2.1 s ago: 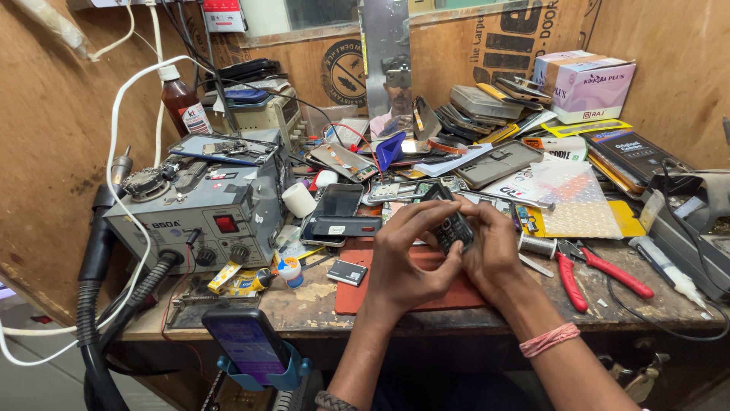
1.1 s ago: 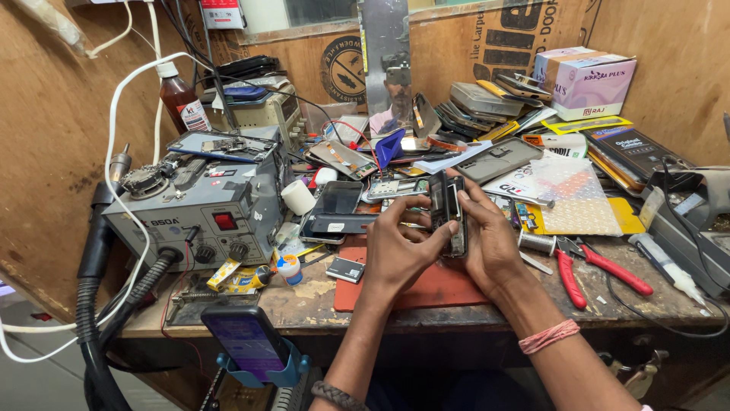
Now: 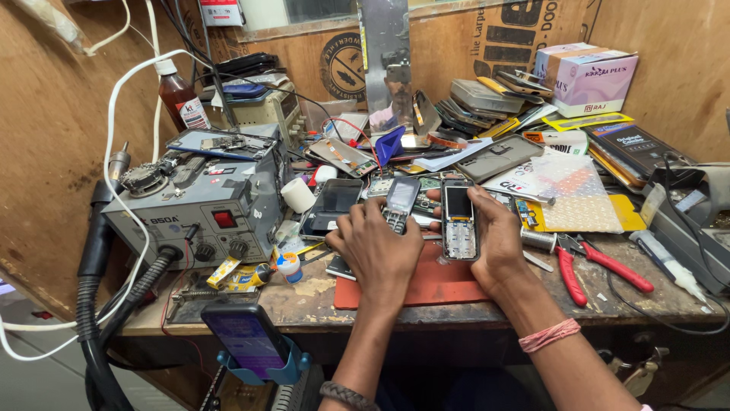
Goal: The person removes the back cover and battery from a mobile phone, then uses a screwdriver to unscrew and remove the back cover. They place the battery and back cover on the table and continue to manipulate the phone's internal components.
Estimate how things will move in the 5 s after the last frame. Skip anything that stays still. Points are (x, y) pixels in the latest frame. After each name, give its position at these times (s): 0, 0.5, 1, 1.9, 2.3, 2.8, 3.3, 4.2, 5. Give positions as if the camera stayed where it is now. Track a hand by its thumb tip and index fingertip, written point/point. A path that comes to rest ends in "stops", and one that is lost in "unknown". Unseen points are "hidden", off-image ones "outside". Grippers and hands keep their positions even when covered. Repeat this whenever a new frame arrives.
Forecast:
black keypad phone body: (459, 221) (460, 219) (456, 222) (455, 219) (454, 215) (432, 201) (434, 201) (432, 197) (426, 201)
left hand: (409, 222)/(379, 205) (408, 224)/(379, 208) (407, 223)/(388, 206) (441, 211)/(433, 221) (453, 228)/(448, 225) (421, 205)/(422, 202) (417, 208)/(415, 197) (435, 222)/(416, 186) (438, 222)/(412, 191)
right hand: (475, 187)/(449, 178) (473, 188)/(452, 169) (470, 190)/(445, 174) (467, 189)/(444, 178) (469, 188)/(447, 176) (453, 198)/(441, 185) (455, 198)/(444, 186) (450, 199)/(444, 182) (442, 209)/(437, 191)

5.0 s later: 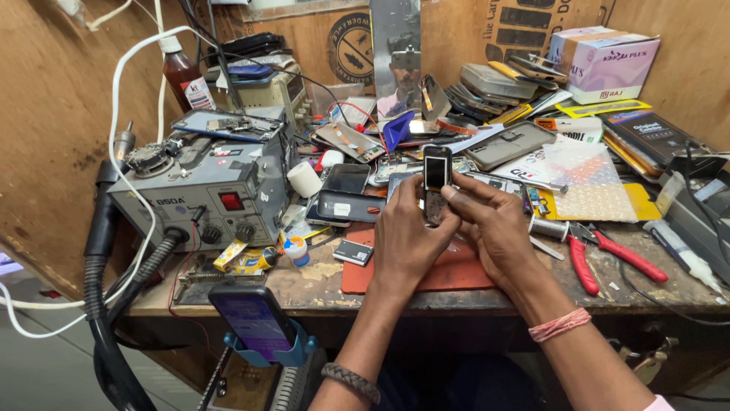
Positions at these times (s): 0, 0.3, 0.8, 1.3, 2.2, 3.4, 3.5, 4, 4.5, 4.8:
black keypad phone body: (437, 186) (438, 187) (437, 187) (443, 185) (451, 184) (406, 192) stops
small metal screwdriver: hidden hidden hidden hidden hidden (462, 197) (462, 196) (461, 196) (451, 199) (444, 201)
left hand: (450, 208)/(423, 176) (449, 210)/(422, 178) (453, 212)/(424, 179) (439, 198)/(418, 170) (452, 220)/(431, 163) (403, 188)/(391, 177) (402, 188)/(392, 178) (401, 189)/(391, 180) (405, 189)/(390, 176) (409, 189)/(391, 171)
right hand: (453, 195)/(448, 177) (455, 195)/(451, 178) (451, 194)/(450, 179) (458, 187)/(454, 173) (471, 181)/(464, 170) (456, 228)/(466, 228) (454, 227)/(467, 228) (452, 229)/(464, 232) (453, 185)/(452, 167) (454, 191)/(448, 187)

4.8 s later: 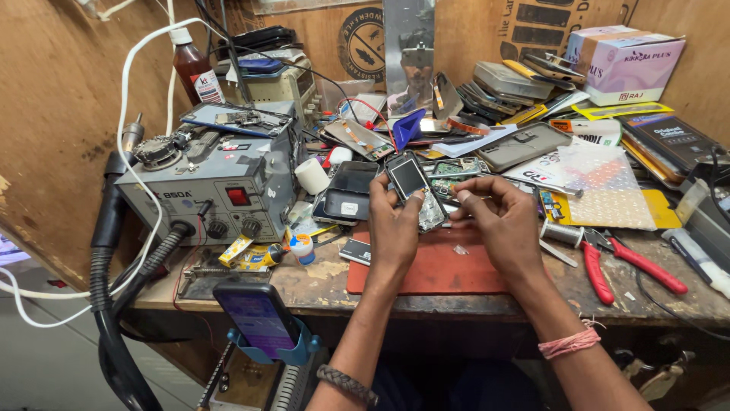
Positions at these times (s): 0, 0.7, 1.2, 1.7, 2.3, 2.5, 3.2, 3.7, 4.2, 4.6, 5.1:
black keypad phone body: (414, 192) (420, 193) (426, 196) (426, 196) (426, 196) (425, 194) (437, 198) stops
left hand: (419, 192)/(401, 173) (426, 206)/(408, 171) (449, 225)/(409, 154) (444, 226)/(411, 156) (448, 209)/(411, 163) (446, 208)/(415, 164) (455, 220)/(426, 166) (457, 222)/(430, 161) (458, 222)/(434, 168) (462, 210)/(435, 165) (458, 210)/(433, 166)
right hand: (464, 195)/(458, 191) (459, 199)/(458, 192) (462, 201)/(456, 196) (465, 201)/(456, 196) (463, 199)/(454, 193) (463, 198)/(456, 191) (488, 180)/(484, 175) (486, 181)/(484, 180) (486, 183)/(481, 180) (488, 184)/(480, 178) (493, 180)/(490, 173)

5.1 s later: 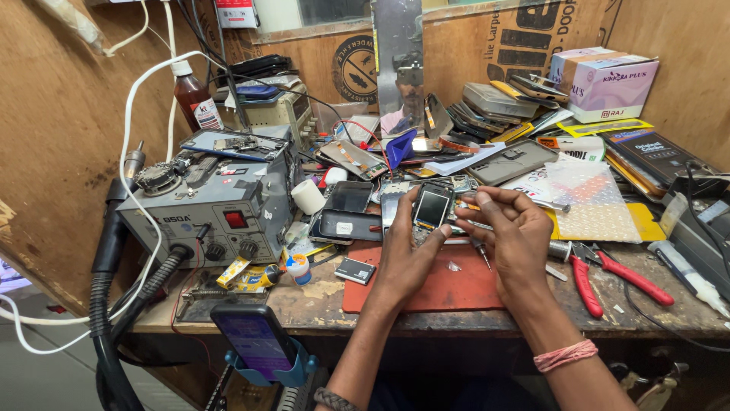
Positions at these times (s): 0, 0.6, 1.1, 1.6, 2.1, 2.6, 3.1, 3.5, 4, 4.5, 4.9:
black keypad phone body: (430, 217) (424, 219) (421, 219) (422, 220) (400, 208) stops
left hand: (449, 227)/(424, 185) (439, 223)/(423, 193) (433, 223)/(425, 196) (417, 218)/(412, 191) (403, 208)/(377, 190) (399, 207)/(369, 187) (374, 201)/(382, 192) (373, 203)/(380, 193) (380, 201)/(379, 187) (377, 203)/(379, 194) (383, 204)/(382, 193)
right hand: (483, 197)/(479, 191) (460, 216)/(454, 208) (452, 223)/(446, 215) (450, 232)/(445, 226) (456, 216)/(456, 210) (449, 225)/(452, 225) (448, 227)/(447, 219) (450, 226)/(451, 219) (449, 227)/(454, 222) (451, 227)/(451, 218) (452, 221)/(451, 212)

